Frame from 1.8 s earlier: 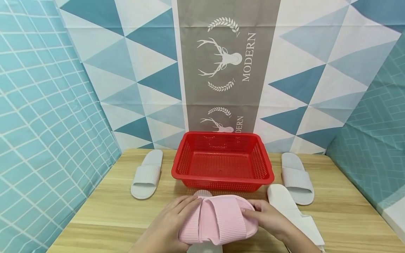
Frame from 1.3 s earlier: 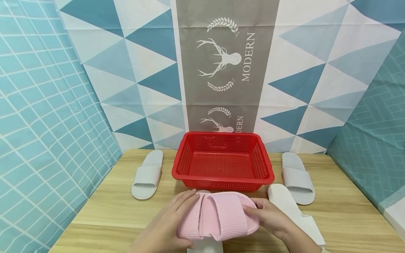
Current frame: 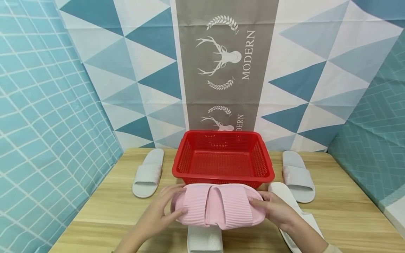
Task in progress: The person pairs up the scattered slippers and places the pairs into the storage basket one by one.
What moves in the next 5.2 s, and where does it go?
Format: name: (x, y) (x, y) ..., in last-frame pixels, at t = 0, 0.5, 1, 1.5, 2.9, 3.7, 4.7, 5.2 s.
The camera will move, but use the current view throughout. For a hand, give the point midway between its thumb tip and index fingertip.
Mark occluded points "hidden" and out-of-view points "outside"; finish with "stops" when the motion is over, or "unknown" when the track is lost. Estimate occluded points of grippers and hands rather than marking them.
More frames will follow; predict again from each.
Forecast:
nested pair of pink slippers: (219, 205) (223, 204) (221, 204) (219, 204) (225, 199) (230, 184) (237, 169) (236, 163)
left hand: (183, 202) (171, 186) (164, 173) (170, 165) (176, 160) stops
right hand: (243, 202) (248, 200) (245, 200) (245, 200) (250, 196) (256, 182) (263, 168) (263, 161)

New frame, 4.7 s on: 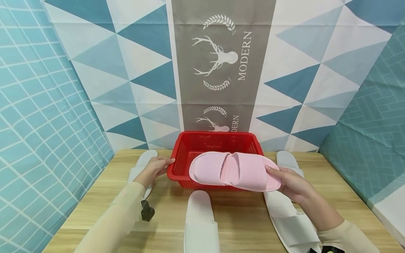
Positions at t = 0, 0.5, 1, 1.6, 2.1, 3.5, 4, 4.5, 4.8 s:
nested pair of pink slippers: (235, 171) (234, 165) (231, 160) (230, 154) (232, 153) (231, 147) (227, 145) (222, 145) (219, 145)
right hand: (261, 169) (261, 163) (258, 157) (255, 151) (254, 149) (248, 141) (243, 138) (236, 137) (233, 137)

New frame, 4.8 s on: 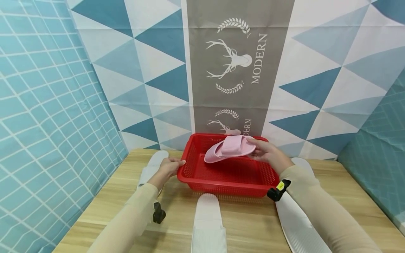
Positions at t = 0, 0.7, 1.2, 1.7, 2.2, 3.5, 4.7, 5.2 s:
nested pair of pink slippers: (230, 148) (227, 150) (223, 150) (222, 150) (224, 152) (226, 155) (227, 159) (227, 159)
right hand: (244, 141) (240, 142) (237, 142) (236, 141) (240, 144) (247, 151) stops

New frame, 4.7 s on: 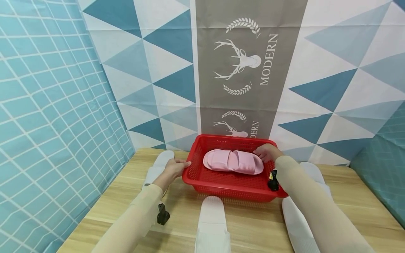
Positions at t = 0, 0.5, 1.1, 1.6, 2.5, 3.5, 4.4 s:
white slipper: (299, 230) (299, 230) (299, 230) (299, 230) (299, 230) (313, 243) (308, 246)
left hand: (184, 165) (184, 165) (183, 166) (181, 170) (190, 205) (208, 240) (191, 242)
right hand: (253, 154) (254, 151) (257, 164) (271, 168) (304, 202) (311, 233) (311, 244)

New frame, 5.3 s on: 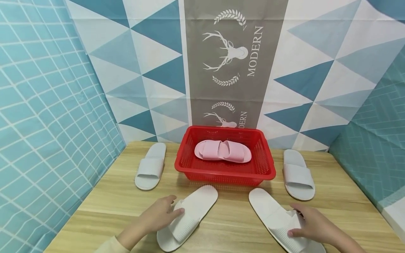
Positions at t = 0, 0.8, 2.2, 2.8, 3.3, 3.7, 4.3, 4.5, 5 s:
white slipper: (189, 216) (188, 215) (188, 212) (188, 211) (188, 210) stops
white slipper: (284, 223) (281, 221) (272, 218) (272, 217) (270, 216) (269, 214) (272, 213) stops
left hand: (175, 207) (176, 218) (178, 215) (177, 214) (176, 211) stops
right hand: (287, 222) (285, 224) (276, 222) (275, 222) (276, 220) (274, 216) (276, 215) (278, 215) (279, 212)

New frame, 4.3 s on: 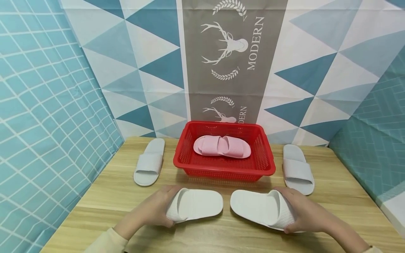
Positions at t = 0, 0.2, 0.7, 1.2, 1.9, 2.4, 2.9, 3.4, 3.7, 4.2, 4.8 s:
white slipper: (271, 209) (272, 210) (273, 207) (271, 206) (267, 204) (265, 204) (263, 204) (261, 205) (260, 205) (258, 206) (254, 205)
right hand: (276, 211) (277, 211) (278, 209) (276, 207) (271, 205) (270, 205) (266, 205) (264, 206) (263, 205) (262, 207) (259, 205)

